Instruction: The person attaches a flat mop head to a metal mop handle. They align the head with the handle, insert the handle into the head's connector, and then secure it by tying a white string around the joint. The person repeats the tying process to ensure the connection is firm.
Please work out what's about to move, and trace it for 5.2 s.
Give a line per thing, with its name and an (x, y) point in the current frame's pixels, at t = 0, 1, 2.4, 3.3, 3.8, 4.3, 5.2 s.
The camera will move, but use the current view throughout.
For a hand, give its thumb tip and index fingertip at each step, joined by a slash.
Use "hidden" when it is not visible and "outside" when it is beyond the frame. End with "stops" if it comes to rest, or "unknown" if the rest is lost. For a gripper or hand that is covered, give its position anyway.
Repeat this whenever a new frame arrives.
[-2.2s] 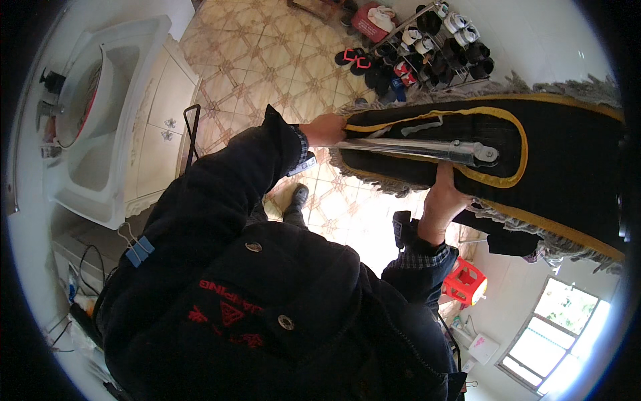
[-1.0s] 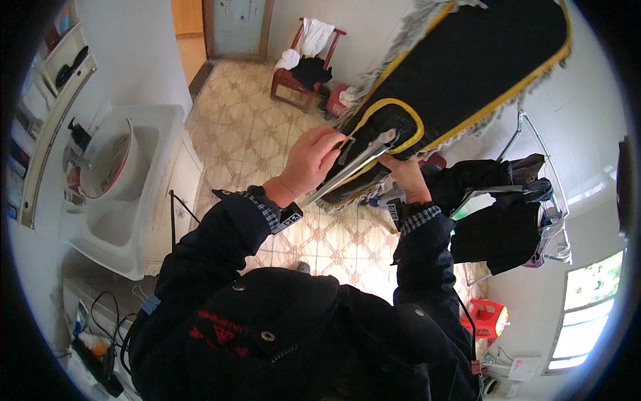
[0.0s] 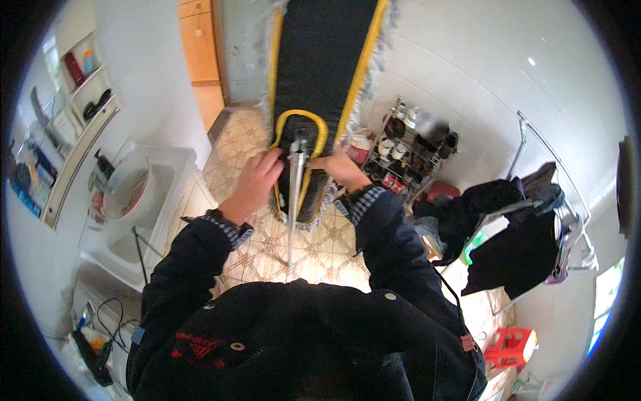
black and yellow flat mop with metal handle: (301, 138) (292, 133) (195, 52) (163, 65) (161, 63) (162, 68) (162, 55)
left hand: (276, 174)/(281, 164) (283, 159)/(279, 156) (199, 57)/(197, 57) (170, 70)/(169, 70) (167, 68)/(166, 69) (167, 65)/(166, 65) (167, 66)/(166, 64)
right hand: (308, 165)/(306, 155) (301, 145)/(301, 142) (201, 59)/(199, 60) (170, 67)/(169, 69) (167, 65)/(165, 67) (166, 67)/(170, 65) (177, 59)/(177, 58)

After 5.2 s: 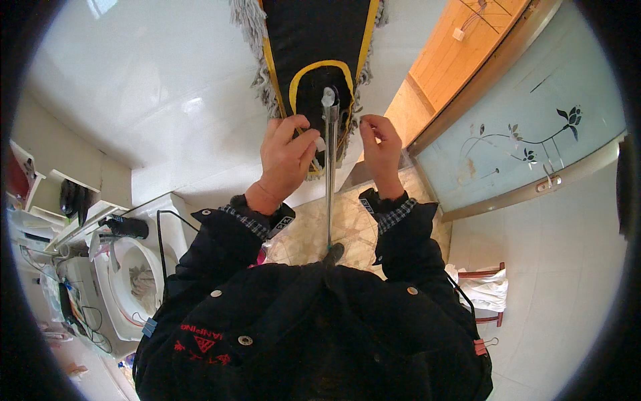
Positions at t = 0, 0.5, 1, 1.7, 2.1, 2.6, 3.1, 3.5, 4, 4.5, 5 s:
black and yellow flat mop with metal handle: (324, 90) (321, 88) (321, 88) (319, 87) (316, 86) (313, 86) (306, 84) (305, 85) (313, 86) (320, 88) (325, 85)
white tie string: (319, 142) (316, 140) (316, 134) (328, 131) (324, 128) (324, 124) (317, 123) (318, 124) (341, 129) stops
left hand: (312, 142)/(313, 135) (314, 144)/(320, 139) (310, 135)/(317, 131) (319, 134)/(324, 125) (317, 130)/(320, 127) (316, 125)/(321, 122) (314, 123)/(321, 122) (317, 126)/(320, 126) (331, 134)/(333, 125) (333, 137)/(344, 126) (331, 136)/(342, 119)
right hand: (360, 125)/(363, 118) (339, 129)/(336, 111) (348, 126)/(350, 121) (343, 143)/(348, 134) (342, 136)/(343, 128) (337, 133)/(341, 132) (320, 128)/(330, 130) (318, 120)/(329, 118) (351, 140)/(353, 138) (325, 164)/(329, 163) (337, 160)/(343, 165)

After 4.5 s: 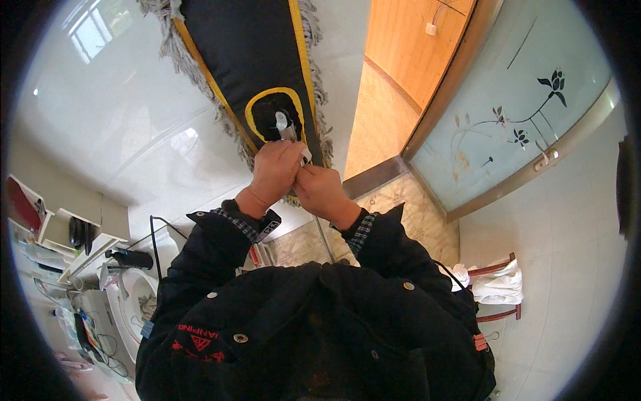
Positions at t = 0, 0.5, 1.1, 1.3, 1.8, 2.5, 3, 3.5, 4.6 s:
white tie string: (304, 156) (304, 152) (300, 153) (306, 151) (303, 149) (296, 139) (299, 142) (297, 156) (295, 146)
left hand: (297, 157)/(304, 144) (296, 156)/(302, 138) (296, 158)/(303, 139) (294, 159)/(304, 143) (293, 160)/(300, 152) (294, 152)/(296, 145) (293, 159)/(293, 156) (291, 172)/(290, 171) (282, 157)/(279, 161)
right hand: (295, 183)/(298, 181) (302, 177)/(308, 181) (300, 170)/(302, 165) (313, 158)/(314, 144) (314, 152)/(309, 140) (297, 134)/(306, 152) (306, 135)/(302, 136) (319, 137)/(314, 141) (321, 124)/(317, 127)

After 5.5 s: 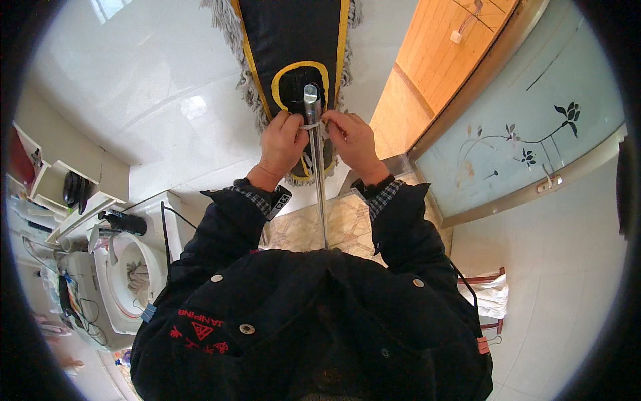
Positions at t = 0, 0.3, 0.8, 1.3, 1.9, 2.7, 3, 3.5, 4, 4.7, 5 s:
left hand: (302, 129)/(303, 120) (301, 133)/(301, 125) (295, 139)/(298, 130) (298, 135)/(302, 123) (301, 123)/(298, 107) (300, 136)/(303, 126) (302, 131)/(305, 123) (297, 137)/(300, 134) (295, 143)/(302, 134) (299, 139)/(301, 122) (296, 133)/(301, 121)
right hand: (330, 123)/(328, 115) (325, 127)/(325, 114) (326, 126)/(327, 118) (327, 125)/(323, 114) (326, 128)/(321, 126) (322, 135)/(317, 133) (312, 133)/(306, 135) (332, 129)/(329, 126) (310, 137)/(303, 124) (318, 140)/(317, 133) (318, 148)/(319, 144)

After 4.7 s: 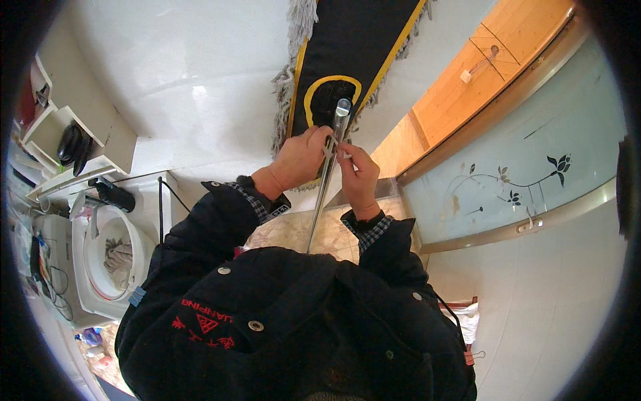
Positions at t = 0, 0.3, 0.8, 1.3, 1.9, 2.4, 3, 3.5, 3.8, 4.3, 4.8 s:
black and yellow flat mop with metal handle: (335, 100) (334, 100) (335, 100) (335, 100) (330, 99) (326, 98) (327, 100) (322, 100) stops
white tie string: (333, 145) (333, 147) (334, 149) (332, 150) (325, 144) (314, 118) (315, 130) (312, 142) (312, 136) (324, 133) (316, 137)
left hand: (322, 147)/(329, 132) (322, 141)/(330, 131) (327, 148)/(333, 132) (320, 150)/(333, 130) (313, 140)/(321, 137) (306, 133)/(309, 130) (308, 144)/(311, 138) (306, 146)/(301, 149) (291, 137)/(278, 145) (312, 141)/(310, 142) (304, 123)/(299, 128)
right hand: (341, 152)/(341, 145) (340, 160)/(342, 156) (331, 160)/(334, 155) (337, 154)/(341, 142) (340, 152)/(337, 137) (325, 135)/(320, 122) (323, 131)/(321, 123) (332, 151)/(337, 151) (346, 145)/(347, 144) (340, 136)/(346, 138) (338, 155)/(341, 153)

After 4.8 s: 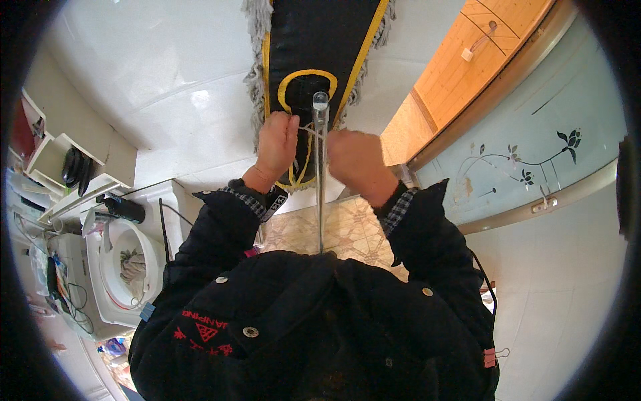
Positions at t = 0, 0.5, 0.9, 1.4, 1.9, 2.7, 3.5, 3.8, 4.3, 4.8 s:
black and yellow flat mop with metal handle: (311, 94) (312, 94) (313, 97) (316, 99) (324, 102) (315, 98) (318, 93) stops
left hand: (296, 119)/(292, 124) (287, 115)/(290, 129) (302, 140)/(298, 142) (321, 157)/(322, 154) (328, 155)/(324, 151) (315, 141)/(312, 140) (313, 128)/(313, 119) (313, 132)/(314, 125) (309, 135)/(310, 130) (303, 131)/(303, 128)
right hand: (335, 148)/(338, 146) (339, 144)/(343, 140) (342, 131)/(344, 130) (327, 133)/(328, 131) (313, 158)/(317, 153) (323, 102)/(327, 101) (322, 132)/(331, 133) (311, 132)/(309, 129) (320, 126)/(314, 119) (315, 135)/(317, 135)

